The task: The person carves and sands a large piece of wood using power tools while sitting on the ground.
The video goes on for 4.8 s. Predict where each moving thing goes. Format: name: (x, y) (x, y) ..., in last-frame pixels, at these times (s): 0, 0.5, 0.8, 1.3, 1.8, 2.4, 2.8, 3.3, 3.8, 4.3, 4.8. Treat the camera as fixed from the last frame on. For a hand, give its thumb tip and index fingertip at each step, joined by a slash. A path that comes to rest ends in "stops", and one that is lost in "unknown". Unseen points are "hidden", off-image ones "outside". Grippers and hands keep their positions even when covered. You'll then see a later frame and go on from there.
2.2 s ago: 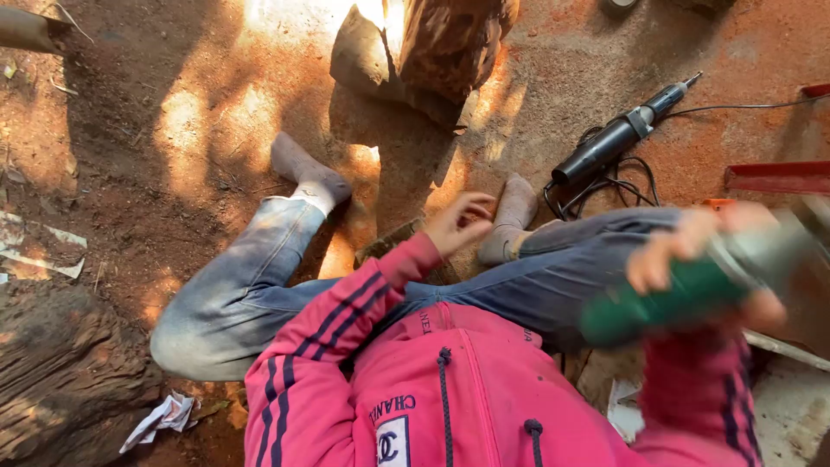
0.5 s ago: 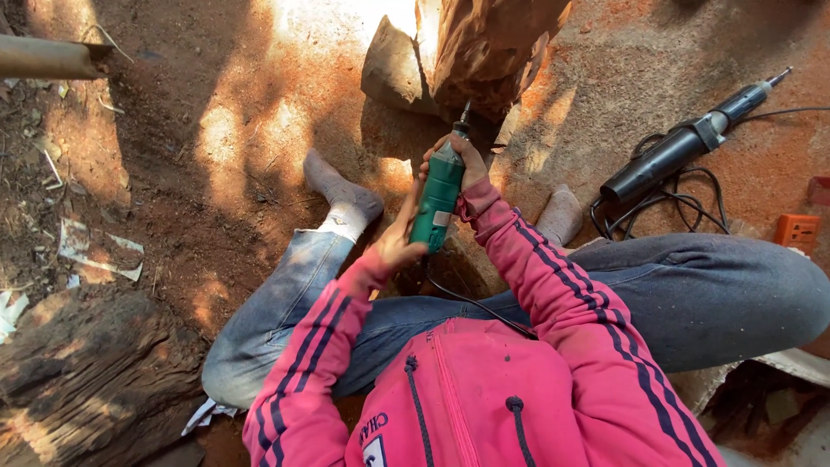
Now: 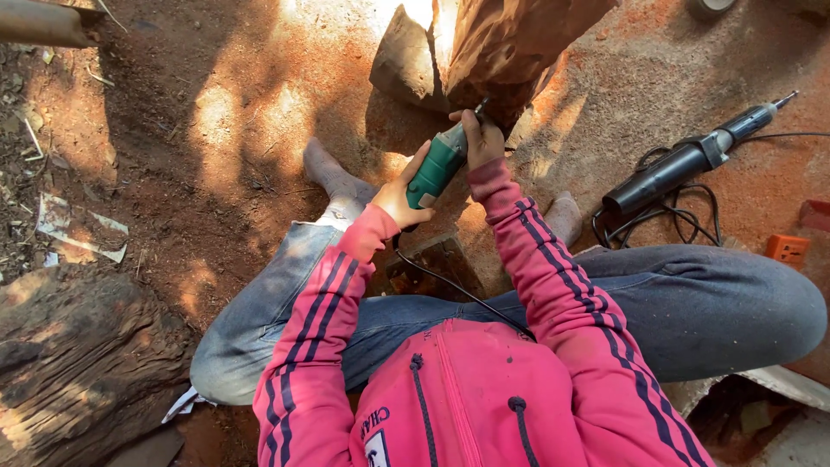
green rotary carving tool: (438, 166) (442, 158) (441, 161) (438, 163) (438, 164) (436, 164) (437, 164) (463, 171) (466, 165) (464, 169) (457, 161)
left hand: (439, 214)/(429, 142) (442, 206)/(432, 135) (441, 207)/(430, 139) (440, 206)/(428, 141) (438, 208)/(427, 144) (437, 204)/(426, 144) (443, 205)/(430, 144) (485, 202)/(458, 155) (489, 195)/(461, 152) (489, 201)/(459, 162) (467, 200)/(445, 148)
right hand: (468, 113)/(452, 114) (473, 108)/(456, 110) (469, 110)/(457, 109) (467, 110)/(454, 110) (465, 110)/(455, 111) (458, 112)/(455, 113) (457, 112)/(461, 118) (468, 123)/(482, 120) (470, 111)/(490, 111) stops

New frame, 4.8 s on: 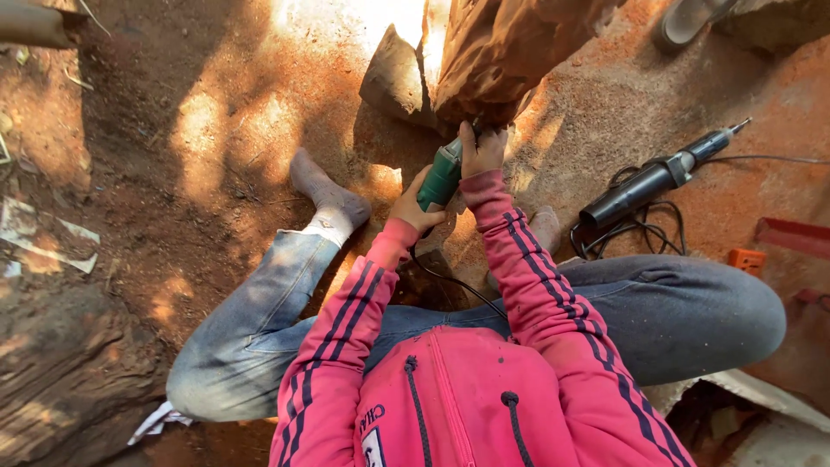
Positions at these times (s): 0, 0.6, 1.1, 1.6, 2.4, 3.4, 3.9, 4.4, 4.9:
green rotary carving tool: (444, 175) (430, 184) (426, 173) (429, 172) (426, 178) (444, 185) (443, 181) (437, 190) (443, 179)
left hand: (454, 213)/(432, 163) (440, 218)/(419, 170) (438, 204)/(422, 156) (438, 206)/(419, 156) (438, 212)/(423, 163) (464, 214)/(437, 175) (467, 206)/(444, 170) (464, 212)/(440, 179) (458, 205)/(434, 166)
right hand: (461, 124)/(471, 131) (445, 137)/(452, 148) (447, 125)/(456, 135) (451, 124)/(455, 136) (446, 130)/(454, 142) (450, 135)/(465, 137) (450, 130)/(464, 134) (442, 136)/(459, 145) (461, 131)/(470, 136)

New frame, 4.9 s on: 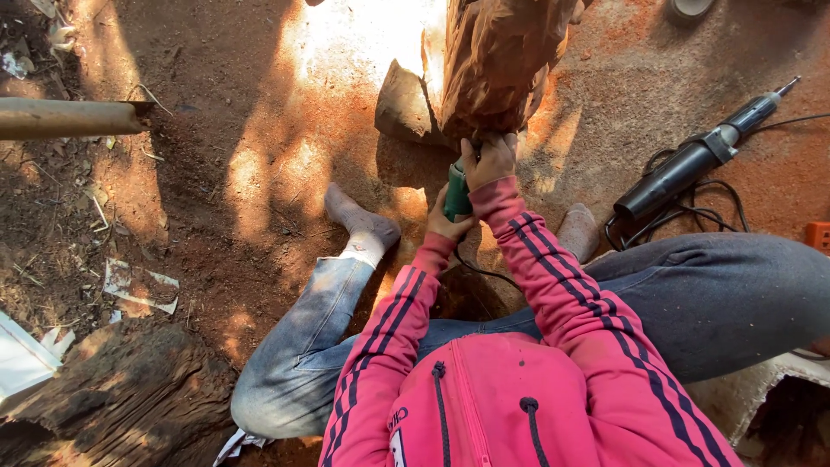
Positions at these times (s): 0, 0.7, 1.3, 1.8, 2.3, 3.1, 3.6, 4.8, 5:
green rotary carving tool: (458, 188) (415, 183) (437, 194) (445, 184) (451, 183) (476, 196) (479, 195) (500, 198) (494, 198)
left hand: (479, 211)/(451, 177) (419, 221)/(405, 173) (445, 229)/(421, 188) (454, 221)/(433, 177) (457, 220)/(440, 177) (495, 232)/(463, 201) (502, 228)/(465, 199) (531, 223)/(485, 199) (524, 223)/(479, 198)
right hand: (465, 140)/(476, 143) (436, 132)/(443, 142) (444, 142)/(455, 145) (456, 132)/(472, 149) (469, 133)/(475, 150) (479, 139)/(481, 154) (479, 138)/(477, 155) (483, 140)/(493, 157) (480, 138)/(487, 155)

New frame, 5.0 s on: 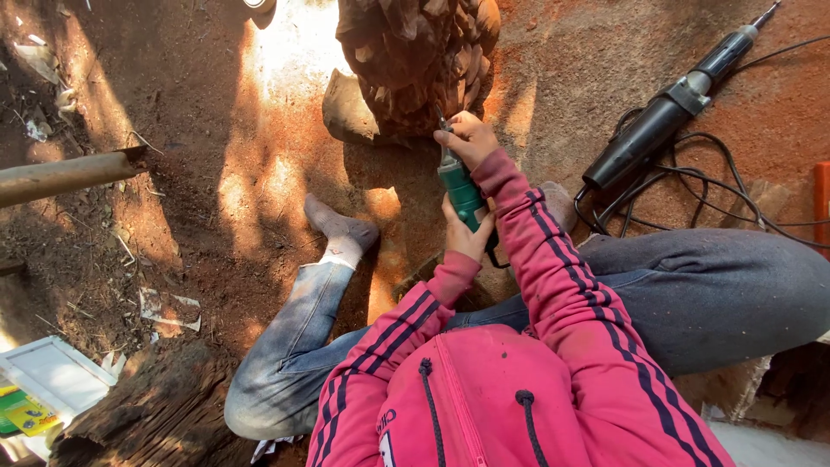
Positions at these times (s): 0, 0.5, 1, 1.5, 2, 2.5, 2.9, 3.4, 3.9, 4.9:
green rotary carving tool: (462, 189) (418, 192) (414, 192) (427, 190) (438, 190) (464, 191) (466, 191) (456, 174) (476, 169) (460, 178)
left hand: (494, 211)/(448, 191) (432, 230)/(404, 189) (425, 231)/(399, 188) (446, 226)/(414, 188) (458, 227)/(424, 194) (497, 214)/(448, 191) (499, 215)/(450, 193) (490, 201)/(442, 175) (512, 187)/(461, 174) (499, 198)/(446, 175)
right hand: (436, 132)/(449, 147) (419, 138)/(432, 148) (420, 141)/(432, 153) (426, 129)/(439, 147) (429, 129)/(444, 149) (438, 131)/(451, 146) (439, 134)/(452, 149) (430, 110)/(446, 126) (438, 113)/(450, 123) (427, 116)/(452, 127)

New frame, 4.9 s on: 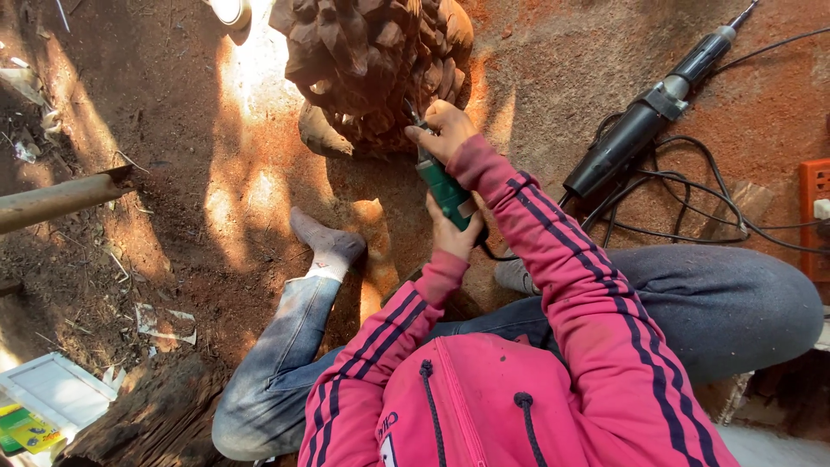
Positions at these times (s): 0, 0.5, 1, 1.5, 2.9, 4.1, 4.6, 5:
green rotary carving tool: (444, 189) (427, 198) (426, 201) (436, 200) (442, 203) (452, 200) (458, 199) (451, 202)
left hand: (484, 208)/(431, 186) (450, 228)/(415, 194) (456, 230)/(413, 198) (469, 228)/(419, 198) (471, 233)/(431, 201) (477, 226)/(436, 197) (490, 223)/(444, 197) (482, 222)/(437, 196)
right hand: (408, 129)/(434, 139) (409, 135)/(434, 149) (410, 138)/(434, 154) (410, 134)/(426, 145) (408, 143)/(433, 129) (426, 142)/(443, 143) (428, 143)/(444, 147) (421, 150)/(440, 151)

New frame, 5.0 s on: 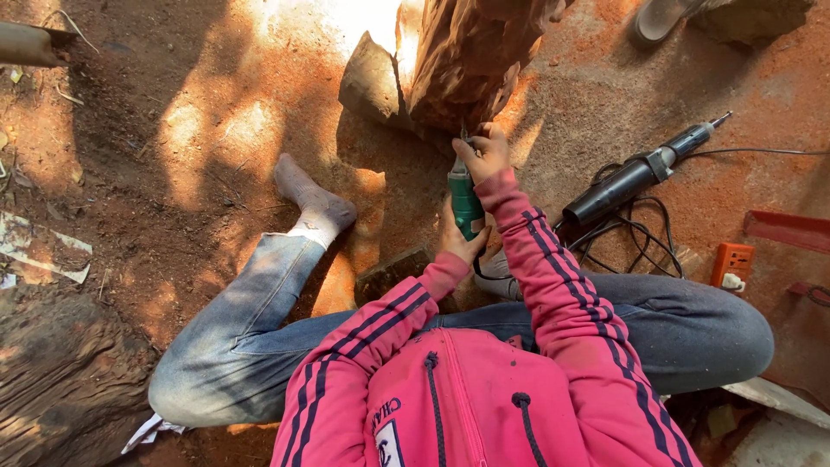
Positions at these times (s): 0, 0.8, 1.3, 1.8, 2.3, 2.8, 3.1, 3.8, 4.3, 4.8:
green rotary carving tool: (466, 197) (437, 188) (445, 185) (458, 187) (460, 192) (461, 188) (474, 184) (457, 192) (483, 183) (498, 185)
left hand: (491, 224)/(452, 188) (454, 222)/(420, 181) (470, 218)/(425, 179) (487, 219)/(435, 181) (489, 222)/(440, 185) (490, 218)/(441, 182) (506, 216)/(458, 187) (485, 227)/(444, 185) (513, 221)/(467, 177) (529, 219)/(479, 177)
right hand: (455, 139)/(468, 146) (451, 123)/(457, 141) (448, 110)/(452, 123) (452, 107)/(460, 129) (452, 111)/(462, 137) (451, 108)/(455, 131) (452, 116)/(465, 133) (451, 122)/(464, 135) (473, 110)/(480, 125) (482, 115)/(489, 128)

